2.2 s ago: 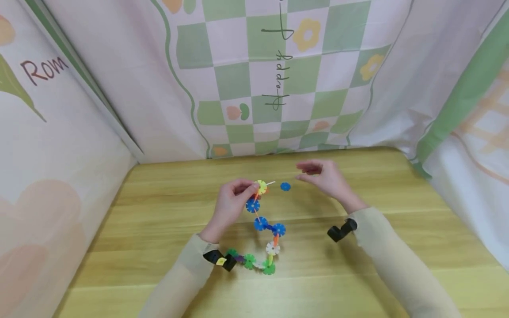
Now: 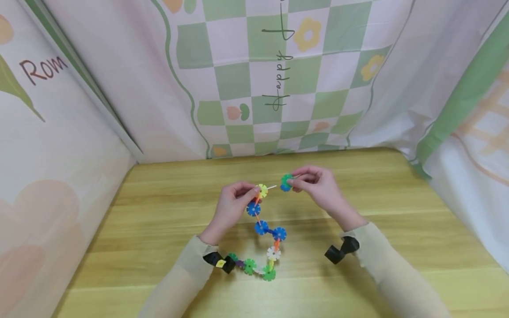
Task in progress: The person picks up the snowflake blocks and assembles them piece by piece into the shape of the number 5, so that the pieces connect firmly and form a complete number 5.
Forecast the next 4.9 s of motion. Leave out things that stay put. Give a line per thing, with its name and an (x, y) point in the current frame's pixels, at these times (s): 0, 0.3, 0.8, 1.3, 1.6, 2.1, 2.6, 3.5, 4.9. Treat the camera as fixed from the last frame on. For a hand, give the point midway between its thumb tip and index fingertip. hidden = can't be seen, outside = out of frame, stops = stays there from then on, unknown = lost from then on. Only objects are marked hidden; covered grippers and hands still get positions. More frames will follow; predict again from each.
multicolored snowflake block assembly: (262, 228) (262, 228) (262, 229) (263, 229) (270, 231) (273, 234) stops
white snowflake block: (271, 187) (271, 187) (272, 189) (274, 188) (274, 188) (267, 191) (261, 190) stops
green snowflake block: (287, 180) (283, 184) (281, 186) (281, 186) (281, 182) (273, 185) (266, 184) stops
right hand: (301, 178) (297, 182) (294, 183) (294, 183) (293, 178) (288, 180) (293, 177) (292, 183) (288, 187)

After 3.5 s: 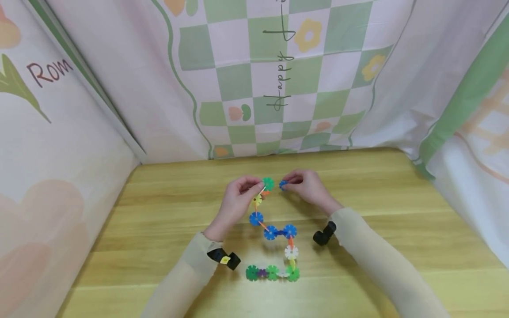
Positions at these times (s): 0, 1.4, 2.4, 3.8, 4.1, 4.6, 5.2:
blue snowflake block: (283, 185) (277, 185) stops
orange snowflake block: (266, 193) (266, 193) (266, 193) (273, 194) (280, 189) (287, 186) (284, 186)
right hand: (294, 183) (289, 187) (278, 186) (283, 192) (290, 185) (298, 183) (295, 183)

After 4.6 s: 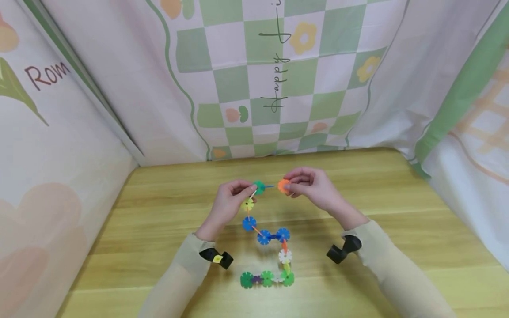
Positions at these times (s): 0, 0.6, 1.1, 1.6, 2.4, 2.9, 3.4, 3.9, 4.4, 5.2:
multicolored snowflake block assembly: (265, 238) (266, 238) (266, 236) (263, 224) (261, 223) (259, 220) (267, 203) (265, 202) (266, 200) (266, 193)
white snowflake block: (253, 194) (255, 194) (255, 193) (252, 183) (249, 188) (247, 192) (250, 204) (254, 219) (269, 215) (276, 215)
green snowflake block: (259, 188) (261, 188) (262, 186) (258, 177) (255, 183) (252, 188) (256, 204) (261, 221) (274, 223) (270, 220)
blue snowflake block: (269, 186) (271, 187) (271, 185) (267, 176) (262, 182) (259, 187) (263, 205) (268, 224) (278, 228) (265, 225)
orange snowflake block: (284, 186) (280, 186) (280, 184) (275, 174) (269, 181) (266, 189) (271, 206) (277, 227) (285, 235) (257, 229)
left hand: (266, 188) (269, 188) (269, 187) (265, 177) (261, 180) (259, 185) (258, 194) (263, 211) (255, 184) (251, 172)
right hand: (295, 183) (292, 183) (290, 181) (296, 196) (285, 261) (284, 250) (295, 193) (292, 173) (285, 173) (283, 185)

